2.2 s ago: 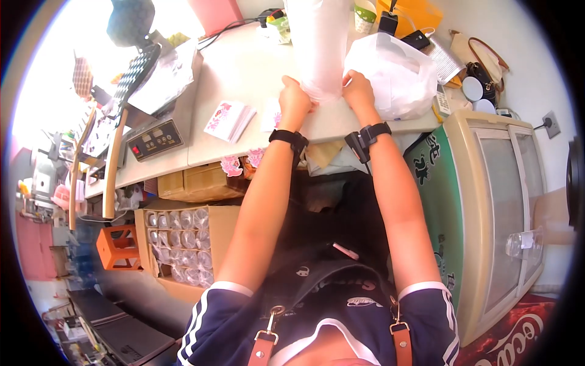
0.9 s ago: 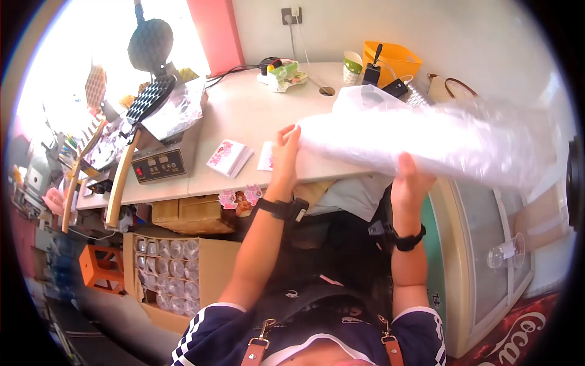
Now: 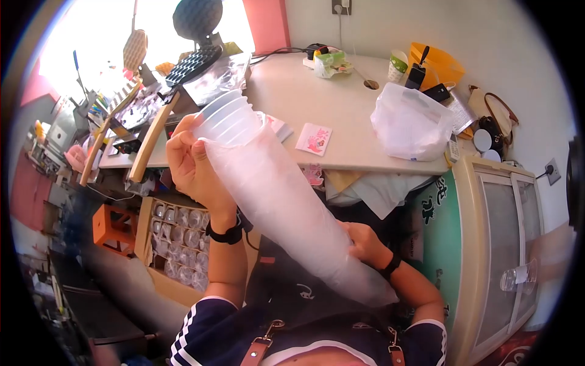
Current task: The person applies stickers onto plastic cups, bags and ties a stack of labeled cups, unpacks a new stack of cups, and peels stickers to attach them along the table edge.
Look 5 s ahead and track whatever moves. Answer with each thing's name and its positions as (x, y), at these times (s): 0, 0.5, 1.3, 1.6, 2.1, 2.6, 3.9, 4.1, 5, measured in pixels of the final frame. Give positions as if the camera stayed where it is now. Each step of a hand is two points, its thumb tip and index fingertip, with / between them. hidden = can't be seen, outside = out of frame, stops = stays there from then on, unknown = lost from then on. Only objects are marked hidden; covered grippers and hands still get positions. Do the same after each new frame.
bagged stack of clear plastic cups: (279, 201) (353, 182) (356, 213) (324, 250) (336, 238) (332, 222) (350, 247) (347, 246) (317, 256)
left hand: (198, 135)/(197, 141) (340, 193)/(320, 190) (213, 171)/(328, 179) (172, 217)/(309, 237) (290, 120)/(306, 151) (290, 190)/(314, 186) (354, 244)/(391, 149) (379, 214)/(379, 210) (328, 270)/(365, 196)
right hand: (336, 250)/(330, 217) (370, 221)/(368, 214) (386, 242)/(399, 229) (369, 277)/(392, 258) (365, 270)/(379, 257) (354, 260)/(368, 245) (370, 220)/(372, 212) (394, 181)/(399, 118) (354, 203)/(355, 188)

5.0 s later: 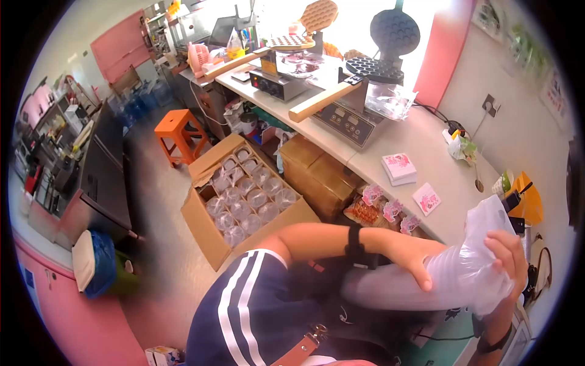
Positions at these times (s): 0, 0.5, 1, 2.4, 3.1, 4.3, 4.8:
bagged stack of clear plastic cups: (425, 282) (432, 294) (454, 279) (492, 313) (486, 314) (481, 315) (481, 311)
left hand: (423, 296)/(461, 262) (410, 289)/(466, 250) (431, 316)/(458, 280) (514, 303)/(514, 308) (507, 278)/(515, 279) (512, 277)/(503, 291) (505, 276)/(506, 277)
right hand: (498, 251)/(488, 246) (471, 287)/(479, 284) (492, 274)/(501, 270) (525, 289)/(533, 281) (518, 291)/(521, 284) (519, 281)/(520, 275) (501, 288)/(511, 273)

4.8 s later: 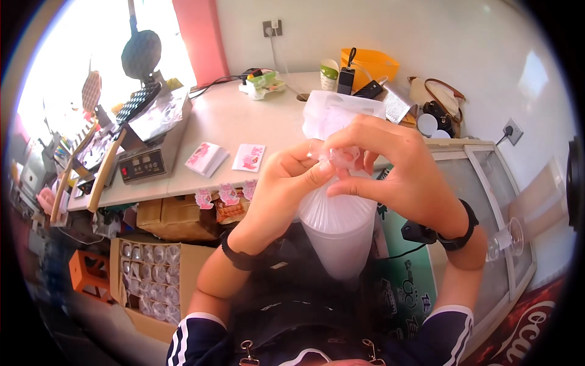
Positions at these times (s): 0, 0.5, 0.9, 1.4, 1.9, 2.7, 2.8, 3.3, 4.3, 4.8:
bagged stack of clear plastic cups: (338, 224) (336, 225) (341, 225) (343, 221) (346, 219) (349, 217) (350, 218) (350, 219) (366, 230) (360, 227)
left hand: (331, 161)/(342, 157) (332, 170)/(342, 166) (344, 172)/(351, 169) (336, 162)/(350, 164) (337, 160)/(352, 146) (348, 161)/(351, 152) (350, 163)/(353, 154) (352, 167)/(353, 161) (378, 189)/(374, 178) (367, 176)/(365, 174)
right hand: (339, 178)/(333, 151) (377, 141)/(380, 146) (375, 156)/(372, 148) (359, 159)/(342, 146) (366, 156)/(378, 148) (356, 152)/(359, 145) (356, 154)/(361, 151) (350, 157)/(362, 161) (386, 173)/(366, 173) (379, 162)/(374, 160)

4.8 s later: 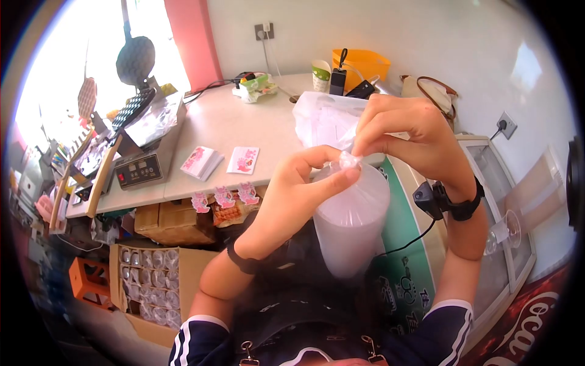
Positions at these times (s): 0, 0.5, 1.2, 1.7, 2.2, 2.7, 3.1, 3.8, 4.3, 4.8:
bagged stack of clear plastic cups: (351, 222) (345, 217) (345, 215) (340, 211) (340, 211) (339, 212) (334, 213) (343, 214) (348, 212) (338, 217)
left hand: (356, 172)/(355, 171) (335, 153)/(336, 151) (335, 151)/(297, 134) (327, 152)/(315, 145) (326, 147)/(323, 143) (327, 146)/(320, 142) (318, 157)/(327, 146) (319, 144)/(317, 145) (337, 143)/(325, 129) (345, 168)/(330, 138)
right hand: (367, 158)/(362, 157) (347, 147)/(338, 142) (346, 142)/(346, 137) (336, 145)/(325, 147) (331, 146)/(336, 141) (335, 147)/(334, 150) (330, 145)/(326, 156) (332, 156)/(334, 152) (340, 146)/(345, 142) (361, 120)/(372, 119)

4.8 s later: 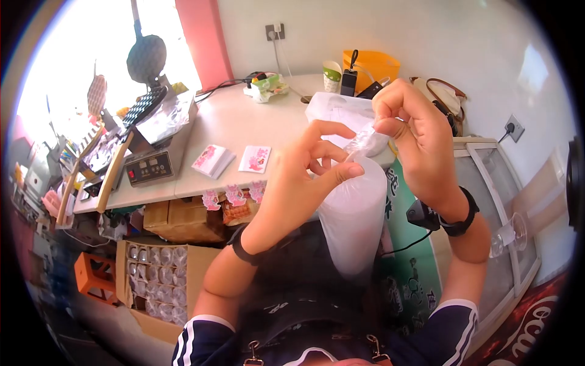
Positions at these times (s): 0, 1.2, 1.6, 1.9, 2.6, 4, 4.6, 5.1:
bagged stack of clear plastic cups: (352, 215) (92, 304) (101, 303) (119, 305) (130, 300) hidden hidden hidden
tall stack of clear plastic cups: hidden hidden hidden hidden hidden (94, 270) (153, 193) (251, 98)
long clear plastic sleeve: hidden hidden hidden hidden hidden (94, 270) (155, 192) (251, 98)
left hand: (359, 168)/(345, 138) (57, 309)/(60, 304) (70, 310)/(73, 306) (97, 309)/(98, 308) (135, 300)/(121, 300) (34, 242)/(41, 235) (75, 161)/(104, 145) (173, 338)/(193, 319)
right hand: (376, 121)/(386, 120) (340, 129)/(335, 120) (345, 129)/(338, 123) (333, 154)/(326, 146) (313, 181)/(311, 178) (231, 263)/(213, 231) (225, 241)/(232, 187) (258, 141)/(291, 89)

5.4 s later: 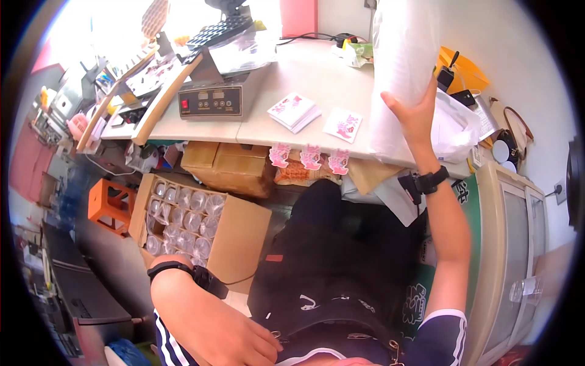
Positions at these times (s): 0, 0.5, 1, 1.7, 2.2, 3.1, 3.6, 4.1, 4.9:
tall stack of clear plastic cups: (405, 64) (419, 40) (437, 17) (436, 15) (438, 22) (463, 117) (429, 125) (446, 106) (414, 50)
long clear plastic sleeve: (405, 64) (419, 40) (440, 8) (435, 23) (434, 35) (448, 113) (312, 79) (272, 57) (347, 41)
left hand: outside outside outside (403, 133)/(406, 132) (375, 119)/(372, 110) (346, 63)/(348, 64) (153, 5)/outside (250, 55)/(259, 57) (346, 36)/(350, 35)

